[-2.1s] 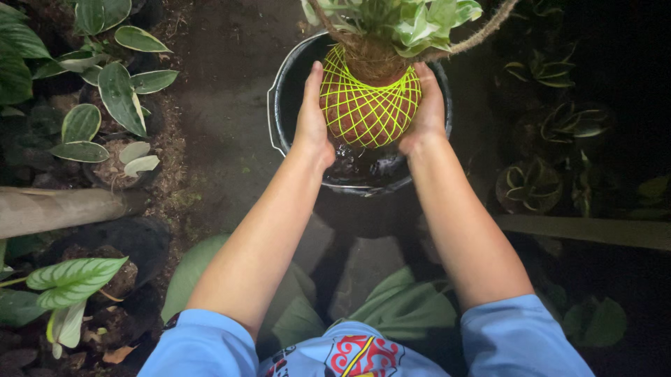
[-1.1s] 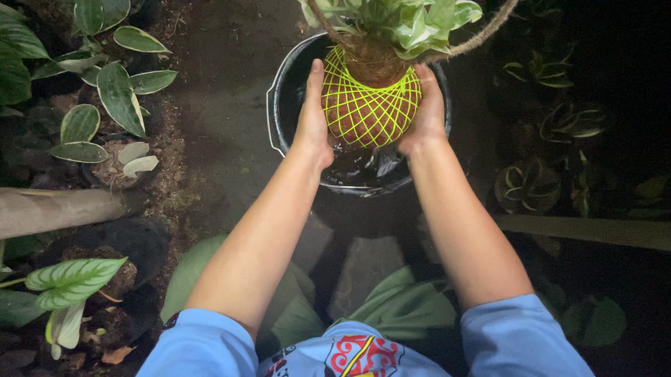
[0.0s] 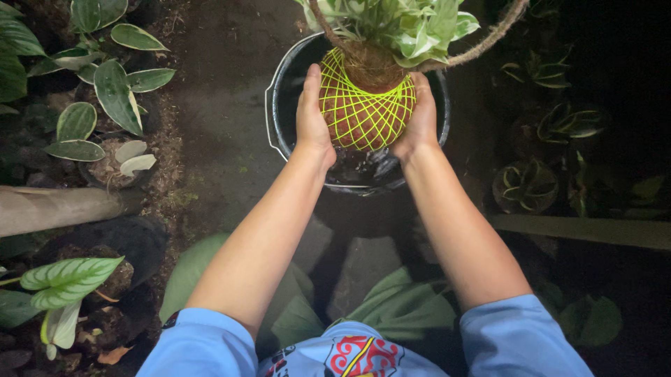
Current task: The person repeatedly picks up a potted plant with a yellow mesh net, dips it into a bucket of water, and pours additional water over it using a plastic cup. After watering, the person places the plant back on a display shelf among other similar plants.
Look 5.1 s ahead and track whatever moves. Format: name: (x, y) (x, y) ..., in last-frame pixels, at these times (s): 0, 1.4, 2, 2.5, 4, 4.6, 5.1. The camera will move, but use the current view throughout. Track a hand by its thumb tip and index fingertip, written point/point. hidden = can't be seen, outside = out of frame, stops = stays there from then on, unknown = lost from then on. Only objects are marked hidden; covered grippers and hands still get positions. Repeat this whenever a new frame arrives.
left hand: (312, 68)/(342, 67) (314, 110)/(324, 112) outside unknown
right hand: (416, 70)/(388, 66) (411, 118)/(388, 118) outside unknown

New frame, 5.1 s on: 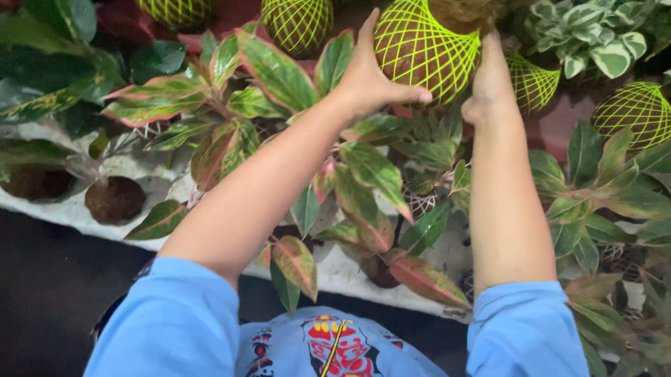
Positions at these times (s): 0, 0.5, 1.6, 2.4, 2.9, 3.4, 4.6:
variegated plant in yellow mesh ball: (435, 37) (412, 38) (400, 44) (401, 41) (401, 41) hidden hidden
variegated plant in yellow mesh ball: (543, 65) (543, 65) (543, 65) (509, 74) (544, 64) (540, 86) (200, 317)
left hand: (427, 101)/(372, 8) (404, 90)/(363, 29) (407, 93)/(368, 39) (464, 129)/(439, 67) (488, 122)/(456, 32) (495, 171)/(468, 101) (239, 325)/(218, 316)
right hand: (489, 23)/(457, 16) (443, 37)/(422, 35) (429, 101)/(435, 92) (473, 101)/(507, 81) (506, 85)/(541, 53) (519, 159)/(545, 132) (234, 323)/(228, 299)

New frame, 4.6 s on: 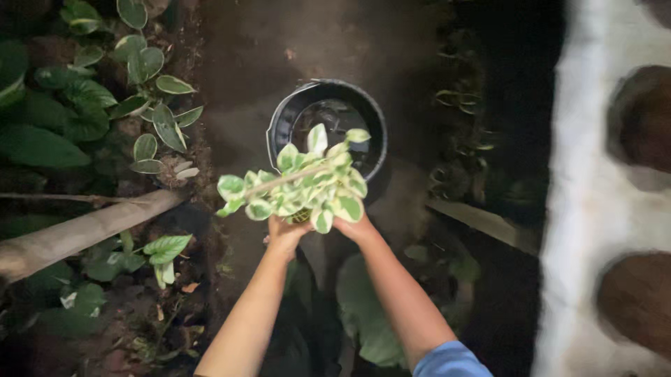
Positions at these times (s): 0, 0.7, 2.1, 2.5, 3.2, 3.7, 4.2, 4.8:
variegated plant in yellow mesh ball: (302, 199) (321, 139) (304, 124) (312, 121) (346, 132) (323, 124) (313, 118) (312, 121)
left hand: (317, 221)/(295, 192) (298, 134)/(310, 128) (293, 132)/(288, 121) (309, 134)/(293, 124) (300, 129)/(331, 135) (289, 124)/(314, 120) (280, 119)/(301, 107) (283, 123)/(300, 110)
right hand: (315, 217)/(320, 183) (326, 150)/(332, 121) (337, 160)/(330, 137) (340, 129)/(332, 116) (373, 110)/(358, 109) (347, 100)/(335, 100) (311, 162)/(307, 143) (337, 162)/(333, 157)

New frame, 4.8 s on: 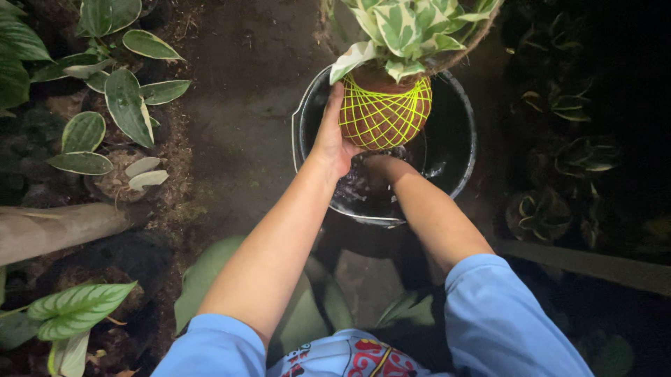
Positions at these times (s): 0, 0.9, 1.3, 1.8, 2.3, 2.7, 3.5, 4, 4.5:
variegated plant in yellow mesh ball: (386, 87) (387, 92) (396, 100) (399, 104) (381, 89) (376, 92) (380, 86) (392, 104) (389, 106)
clear plastic cup: hidden (450, 110) (464, 102) (472, 91) (441, 146) (435, 153) (423, 168) (453, 108) (452, 108)
left hand: (335, 86)/(351, 85) (344, 92)/(363, 89) (353, 102)/(370, 100) (355, 106)/(371, 103) (334, 94)/(353, 90) (323, 95)/(344, 91) (332, 96)/(345, 90) (352, 104)/(365, 99) (351, 107)/(363, 104)
right hand: (372, 184)/(363, 177) (452, 128)/(453, 112) (476, 110)/(490, 90) (484, 97)/(502, 83) (464, 161)/(456, 137) (397, 149)/(396, 146) (435, 170)/(414, 159) (483, 122)/(478, 108) (477, 108)/(485, 99)

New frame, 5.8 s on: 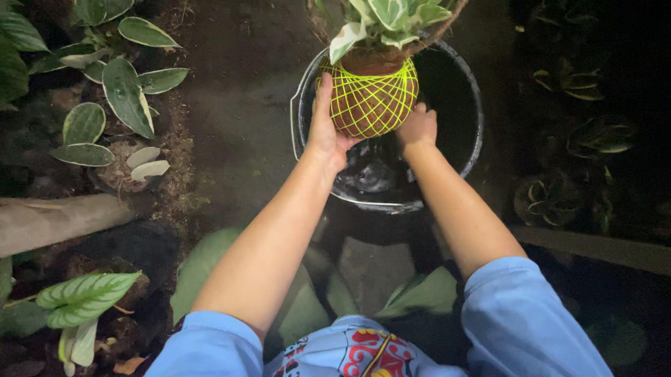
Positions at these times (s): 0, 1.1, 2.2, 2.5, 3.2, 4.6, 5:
variegated plant in yellow mesh ball: (373, 75) (376, 67) (391, 81) (391, 83) (373, 71) (389, 82) (390, 84)
clear plastic cup: hidden (440, 132) (454, 72) (471, 74) hidden (460, 76) (457, 86)
left hand: (322, 76)/(346, 75) (324, 72)/(346, 71) (342, 84)/(366, 84) (343, 84)/(367, 85) (322, 75)/(342, 75) (344, 84)/(363, 81) (346, 87)/(365, 85)
right hand: (403, 128)/(403, 120) (448, 138)/(432, 123) (480, 72)/(479, 59) (498, 72)/(500, 51) (411, 121)/(411, 117) (485, 82)/(484, 70) (481, 91)/(489, 73)

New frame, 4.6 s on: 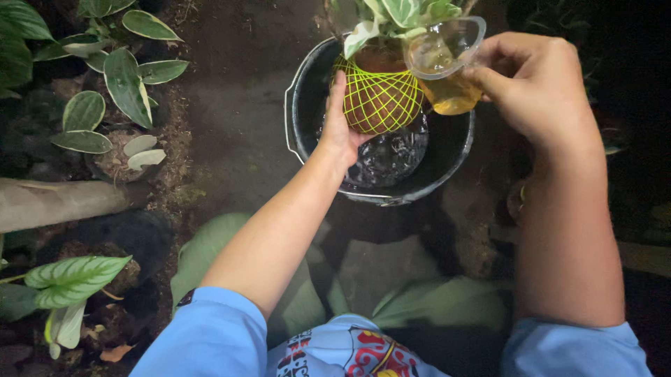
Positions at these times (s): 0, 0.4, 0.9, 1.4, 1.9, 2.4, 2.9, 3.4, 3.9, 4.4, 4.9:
variegated plant in yellow mesh ball: (382, 75) (383, 77) (381, 79) (379, 75) (367, 67) (365, 67) (368, 64) (378, 71) (382, 75) (384, 79) (372, 69)
clear plastic cup: (447, 65) (442, 73) (431, 63) (467, 90) (398, 144) (365, 169) (417, 138) (454, 58) (445, 60) (427, 46) (436, 117)
left hand: (337, 74)/(357, 75) (339, 77)/(359, 79) (339, 81)/(356, 84) (334, 77)/(349, 77) (317, 68)/(336, 70) (315, 71)/(337, 74) (319, 70)/(343, 72) (327, 74)/(356, 77) (333, 76)/(361, 79) (338, 83)/(367, 87) (322, 73)/(338, 72)
right hand: (470, 70)/(469, 59) (464, 77)/(473, 60) (450, 49)/(461, 42) (482, 78)/(489, 69) (399, 118)/(404, 114) (378, 163)/(369, 165) (432, 137)/(415, 125) (483, 62)/(486, 41) (473, 55)/(473, 34) (451, 46)/(459, 33) (453, 114)/(445, 98)

